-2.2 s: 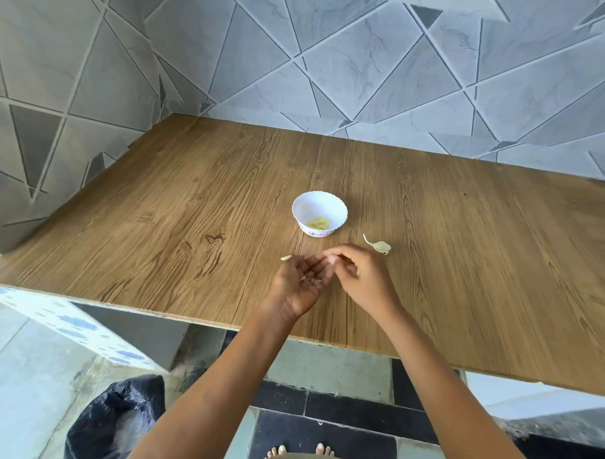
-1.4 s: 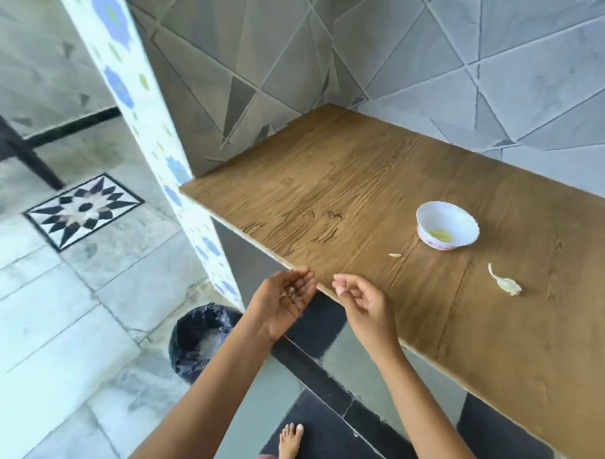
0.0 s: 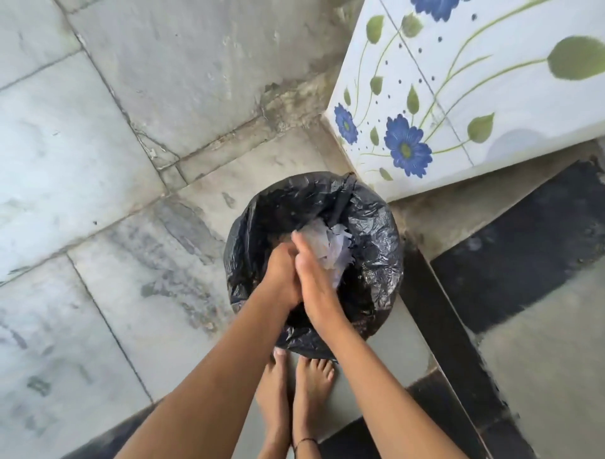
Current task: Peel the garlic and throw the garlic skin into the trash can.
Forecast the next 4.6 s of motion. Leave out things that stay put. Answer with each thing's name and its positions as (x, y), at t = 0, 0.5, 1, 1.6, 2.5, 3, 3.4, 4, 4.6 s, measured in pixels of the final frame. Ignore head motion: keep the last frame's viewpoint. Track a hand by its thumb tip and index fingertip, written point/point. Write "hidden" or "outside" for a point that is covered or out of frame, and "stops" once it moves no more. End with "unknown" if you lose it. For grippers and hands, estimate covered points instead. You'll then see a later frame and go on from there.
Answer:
left hand: (296, 247)/(316, 248) (268, 245)/(281, 239) (274, 256)/(290, 253) unknown
right hand: (296, 250)/(288, 238) (293, 233)/(297, 226) (314, 251)/(306, 248) unknown

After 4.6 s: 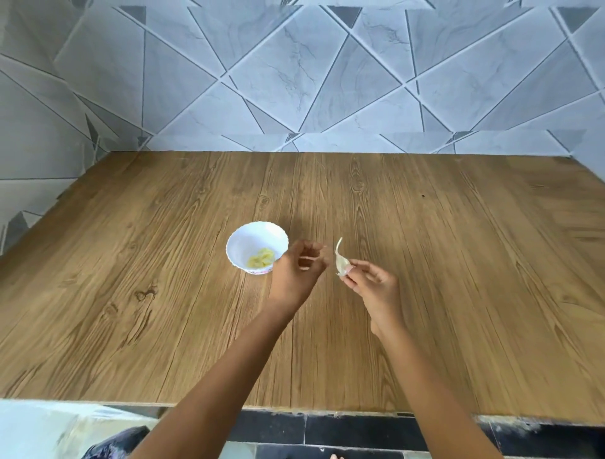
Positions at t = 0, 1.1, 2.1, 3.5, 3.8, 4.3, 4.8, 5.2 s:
garlic bulb piece with stem: (342, 263) (331, 273) (330, 279) stops
small garlic clove: hidden hidden hidden (289, 332) (288, 331) (293, 325) (298, 320) (298, 322)
left hand: (327, 259)/(324, 252) (332, 273)/(328, 264) (286, 329)/(283, 330) (288, 333)/(287, 340) (288, 328)/(282, 331) (287, 323)/(287, 331) (278, 317)/(278, 320) (275, 330)/(277, 330)
right hand: (345, 267)/(346, 261) (350, 292)/(349, 286) (308, 334)/(326, 308) (298, 328)/(296, 337) (291, 334)/(288, 346) (308, 326)/(299, 324) (295, 324)/(287, 335) (299, 329)/(293, 331)

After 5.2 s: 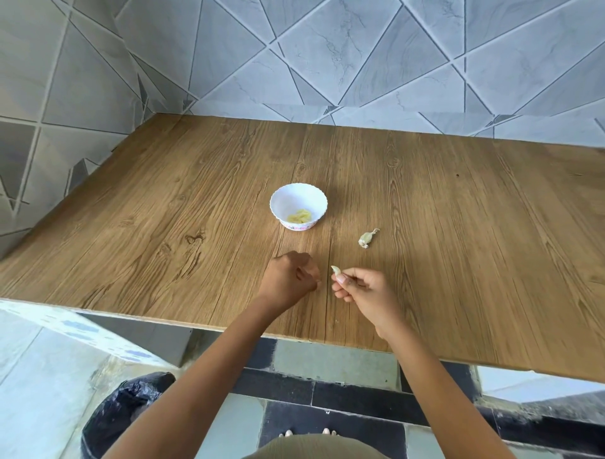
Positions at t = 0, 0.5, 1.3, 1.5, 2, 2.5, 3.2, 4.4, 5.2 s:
small garlic clove: (337, 271) (334, 276) (323, 272) (319, 271) (319, 267) (321, 269) (324, 271) (318, 268) (315, 268)
bunch of garlic skin scraps: hidden hidden hidden (326, 282) (328, 295) stops
left hand: (313, 277)/(315, 277) (325, 270)/(330, 272) (316, 270)/(317, 271) (314, 272)/(316, 268) (314, 266)/(316, 265) (316, 264)/(319, 266) (320, 265)/(324, 258) (317, 269)/(322, 260) (312, 269)/(313, 258)
right hand: (336, 277)/(331, 277) (337, 279)/(330, 289) (331, 280)/(328, 275) (321, 284)/(332, 289) (318, 276)/(324, 269) (325, 269)/(319, 275) (326, 275)/(324, 270) (319, 272)/(320, 275) (321, 268)/(319, 268)

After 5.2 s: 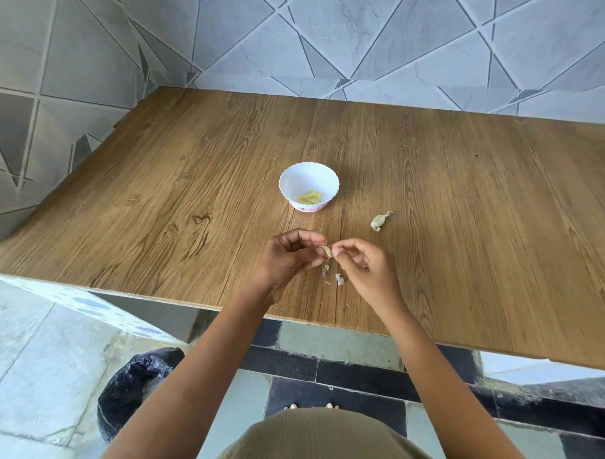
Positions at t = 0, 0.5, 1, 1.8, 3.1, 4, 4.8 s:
small garlic clove: (326, 251) (303, 243) (285, 241) stops
bunch of garlic skin scraps: (338, 279) (338, 279) (338, 279) (330, 279) (297, 263) (271, 268) (295, 257)
left hand: (323, 252)/(325, 241) (300, 244)/(300, 240) (274, 235)/(277, 231) (302, 255)/(308, 252) (299, 243)/(311, 244) (272, 244)/(291, 242) (296, 237)/(306, 238)
right hand: (333, 251)/(331, 251) (336, 259)/(335, 253) (330, 276)/(339, 251) (344, 282)/(328, 268) (303, 260)/(305, 263) (320, 266)/(314, 269) (309, 258)/(307, 257)

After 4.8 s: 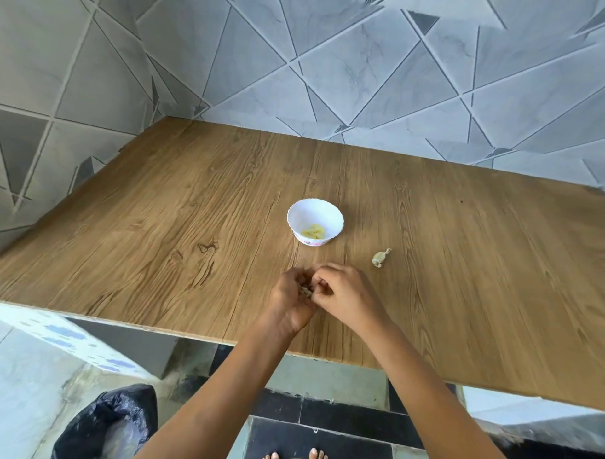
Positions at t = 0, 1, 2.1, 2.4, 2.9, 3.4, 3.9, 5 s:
bunch of garlic skin scraps: (305, 291) (294, 291) (294, 304) (293, 304) (301, 300) (309, 296) (309, 298) (300, 299)
left hand: (306, 271)/(320, 273) (294, 270)/(314, 268) (295, 279)/(314, 278) (294, 280)/(313, 279) (308, 277)/(318, 278) (307, 273)/(325, 273) (306, 274)/(326, 274) (300, 275)/(316, 274)
right hand: (318, 291)/(316, 290) (357, 297)/(352, 287) (341, 295)/(339, 289) (332, 300)/(325, 302) (312, 291)/(312, 292) (325, 283)/(320, 282) (328, 294)/(322, 289) (326, 288)/(323, 289)

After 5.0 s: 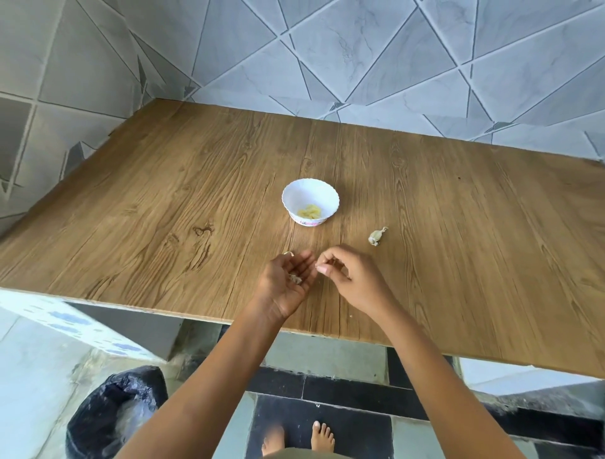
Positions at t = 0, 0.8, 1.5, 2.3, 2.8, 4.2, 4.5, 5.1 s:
bunch of garlic skin scraps: (296, 278) (276, 280) (280, 280) (308, 284) (307, 282) outside (62, 442) hidden
left hand: (295, 254)/(311, 253) (273, 257)/(292, 254) (279, 257)/(299, 255) (309, 261)/(330, 262) (306, 259)/(321, 262) outside (63, 436)/(63, 429) (100, 423)/(111, 415)
right hand: (321, 266)/(318, 267) (317, 297)/(327, 263) (320, 300)/(321, 284) (344, 334)/(348, 336) (314, 280)/(325, 279) (26, 410)/(10, 407) (86, 419)/(81, 416) (110, 428)/(115, 426)

